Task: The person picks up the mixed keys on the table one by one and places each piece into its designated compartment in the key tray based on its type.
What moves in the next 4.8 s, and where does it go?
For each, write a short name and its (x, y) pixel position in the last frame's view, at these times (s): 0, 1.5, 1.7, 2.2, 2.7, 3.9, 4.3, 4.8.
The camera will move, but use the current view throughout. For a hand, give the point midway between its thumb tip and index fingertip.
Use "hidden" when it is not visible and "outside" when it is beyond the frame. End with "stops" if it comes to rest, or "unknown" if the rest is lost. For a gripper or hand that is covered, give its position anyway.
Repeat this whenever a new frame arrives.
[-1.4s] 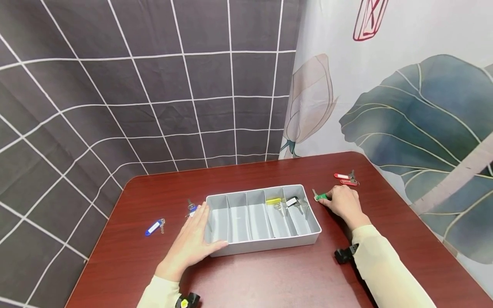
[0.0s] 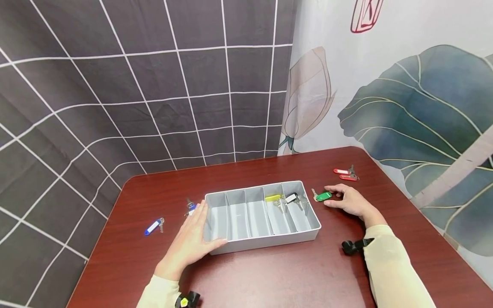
key with green tag: (323, 197) (322, 197) (322, 196) (322, 195) (323, 193) (327, 183) (325, 180) (324, 177)
right hand: (329, 196) (331, 199) (332, 200) (331, 200) (333, 196) (338, 186) (337, 182) (335, 179)

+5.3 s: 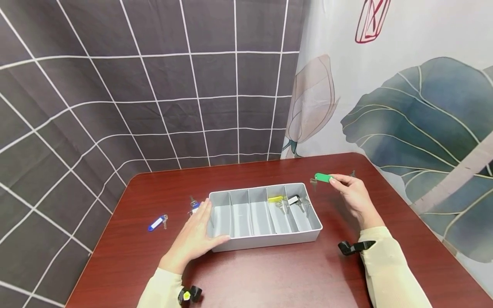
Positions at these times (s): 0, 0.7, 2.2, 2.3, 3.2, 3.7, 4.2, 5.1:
key with green tag: (321, 177) (309, 175) (272, 190) (270, 191) (259, 193) (259, 195) (263, 200) (259, 216)
right hand: (332, 179) (321, 174) (283, 188) (280, 189) (269, 192) (268, 194) (268, 195) (277, 190)

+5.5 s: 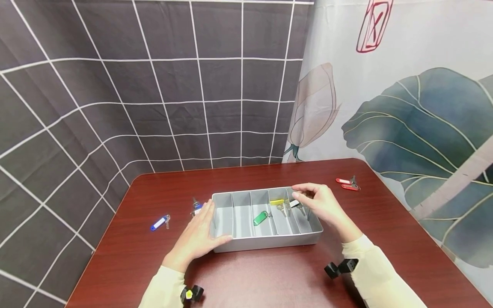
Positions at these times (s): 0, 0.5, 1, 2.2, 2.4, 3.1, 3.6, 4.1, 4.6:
right hand: (296, 193) (300, 201) (299, 205) (304, 208) stops

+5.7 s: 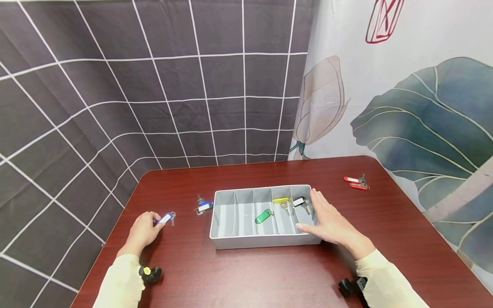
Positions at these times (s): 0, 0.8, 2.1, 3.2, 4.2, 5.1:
key with blue tag and white label: (166, 218) (168, 219) (180, 206) (220, 199) (238, 199) (241, 202)
left hand: (163, 225) (165, 225) (177, 211) (218, 203) (235, 200) (241, 197)

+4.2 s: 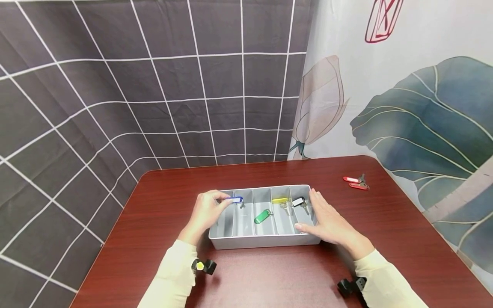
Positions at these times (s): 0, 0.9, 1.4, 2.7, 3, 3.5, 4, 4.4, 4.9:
key with blue tag and white label: (236, 199) (240, 202) (242, 214) stops
left hand: (234, 200) (241, 197) (241, 198) (200, 200) (197, 205) (199, 208) stops

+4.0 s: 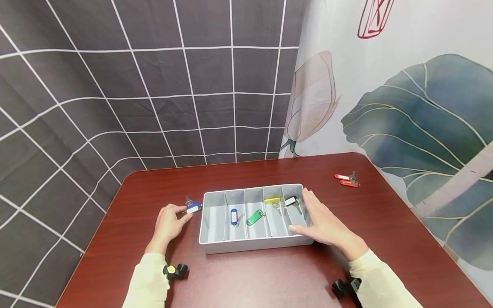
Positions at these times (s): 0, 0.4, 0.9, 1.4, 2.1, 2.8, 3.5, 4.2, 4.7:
key with black tag and white label: (193, 210) (194, 210) (194, 210) (193, 211) (194, 208) (189, 208) (194, 204) (216, 195) (246, 189)
left hand: (190, 211) (190, 212) (191, 211) (191, 215) (190, 211) (186, 210) (190, 203) (210, 191) (237, 186)

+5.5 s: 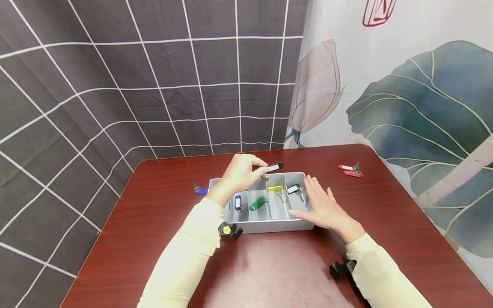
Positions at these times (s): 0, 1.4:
key with black tag and white label: (274, 168) (300, 174)
left hand: (272, 168) (300, 175)

